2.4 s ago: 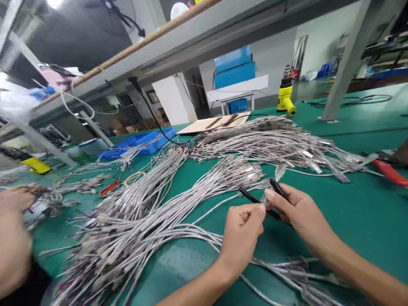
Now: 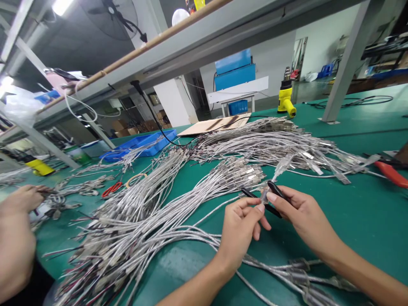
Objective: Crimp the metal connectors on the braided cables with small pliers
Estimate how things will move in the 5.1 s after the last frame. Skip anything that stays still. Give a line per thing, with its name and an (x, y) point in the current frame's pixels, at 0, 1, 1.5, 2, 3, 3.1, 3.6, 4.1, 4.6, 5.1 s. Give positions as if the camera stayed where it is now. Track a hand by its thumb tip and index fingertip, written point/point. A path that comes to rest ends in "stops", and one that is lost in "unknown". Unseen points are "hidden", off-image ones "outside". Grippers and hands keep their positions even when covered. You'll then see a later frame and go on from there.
black-handled pliers: (274, 202) (274, 203) (273, 205) (276, 203) (275, 205) (275, 210) (275, 203) (272, 205) (275, 198) (305, 182)
left hand: (264, 202)/(266, 204) (267, 204)/(276, 207) (262, 205)/(278, 214) (266, 207)/(277, 213) (266, 205)/(273, 220) (261, 202)/(270, 220) (264, 203)/(274, 214) (265, 199)/(269, 203) (267, 200)/(274, 205) (297, 253)/(301, 281)
right hand: (266, 194)/(264, 200) (265, 194)/(266, 202) (262, 194)/(267, 205) (264, 192)/(275, 208) (262, 197)/(256, 196) (258, 205)/(255, 197) (274, 183)/(261, 195) (267, 191)/(260, 197) (273, 188)/(268, 201) (313, 167)/(297, 174)

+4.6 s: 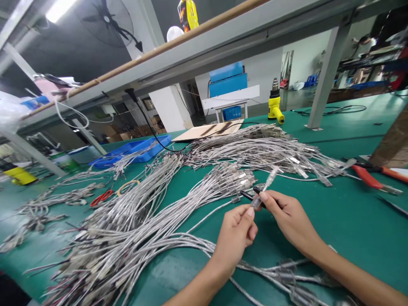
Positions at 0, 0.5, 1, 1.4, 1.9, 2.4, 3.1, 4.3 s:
black-handled pliers: (265, 202) (292, 186) (285, 192) (277, 205) (273, 195) (266, 213) (266, 202) (261, 200)
silver braided USB cable: (235, 200) (235, 200) (236, 200) (239, 203) (246, 192) (255, 202) (258, 205) (255, 201)
left hand: (257, 204)/(265, 210) (283, 254)/(288, 282) (231, 209)/(235, 200) (235, 208)/(238, 210) (250, 196)/(250, 195) (257, 206)/(257, 205) (260, 211)/(261, 210) (255, 206)/(256, 203)
right hand: (262, 193)/(259, 205) (298, 172)/(285, 179) (283, 190)/(274, 191) (279, 200)/(271, 199) (269, 190)/(262, 184) (252, 209)/(247, 195) (257, 198)/(250, 201) (256, 192)/(250, 200)

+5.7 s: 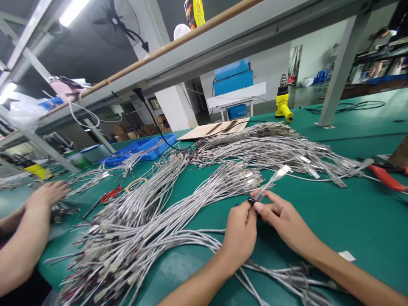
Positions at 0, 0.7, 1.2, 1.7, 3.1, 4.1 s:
black-handled pliers: (265, 210) (265, 209) (266, 207) (267, 209) (274, 202) (267, 211)
left hand: (257, 203)/(268, 207) (259, 201)/(264, 218) (261, 203)/(264, 198) (260, 200)/(267, 211) (262, 199)/(264, 214) (264, 204)/(267, 198)
right hand: (255, 203)/(250, 194) (258, 197)/(251, 191) (260, 196)/(252, 194) stops

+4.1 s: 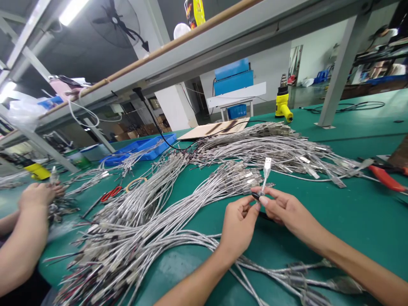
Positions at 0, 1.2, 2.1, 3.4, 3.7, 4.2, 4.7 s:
black-handled pliers: (266, 211) (265, 207) (271, 206) (269, 201) (262, 208) (262, 212) (268, 207)
left hand: (263, 203)/(266, 197) (261, 205)/(264, 199) (263, 203)/(274, 211) (262, 200)/(274, 213) (260, 198)/(266, 196) (258, 198)/(267, 202) (258, 196)/(267, 208)
right hand: (261, 195)/(251, 192) (260, 193)/(250, 191) (268, 186)/(276, 207) (263, 194)/(260, 202) (257, 199)/(250, 188) (258, 201)/(252, 192) (268, 192)/(254, 188)

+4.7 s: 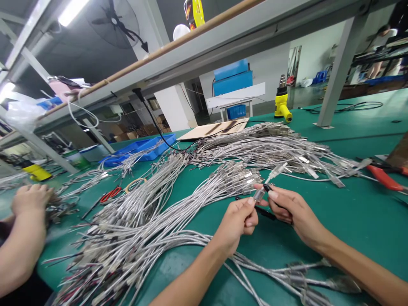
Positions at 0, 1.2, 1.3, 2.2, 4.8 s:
black-handled pliers: (268, 207) (265, 211) (265, 212) (274, 203) (315, 194)
silver braided USB cable: (258, 196) (260, 198) (262, 200) (260, 197) (247, 204)
left hand: (258, 196)/(267, 208) (265, 201)/(267, 198) (265, 202)/(269, 200) (257, 195)/(271, 210) (245, 194)/(253, 197)
right hand: (268, 191)/(254, 188) (261, 196)/(254, 195) (261, 201)/(255, 198) (271, 186)/(257, 192) (275, 183)/(269, 179)

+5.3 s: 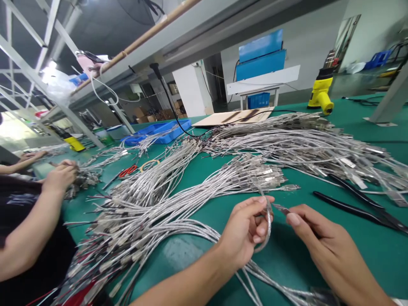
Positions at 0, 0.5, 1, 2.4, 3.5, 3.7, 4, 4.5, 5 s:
slim metal blade tool: (288, 212) (287, 219) (286, 217) (288, 214) (286, 220) (285, 220) (295, 219) (298, 224) (298, 224)
left hand: (268, 198)/(275, 200) (266, 202)/(274, 202) (265, 203)/(277, 204) (267, 203)/(275, 203) (264, 200)/(273, 200) (265, 200)/(274, 200) (267, 201)/(275, 202) (276, 203)/(276, 208) (275, 202)/(274, 206)
right hand: (287, 216)/(287, 227) (283, 221)/(286, 236) (281, 221)/(280, 233) (285, 222)/(282, 225) (281, 224)/(279, 224) (280, 224)/(279, 223) (284, 219)/(284, 217) (286, 221)/(278, 220) (286, 219)/(278, 220)

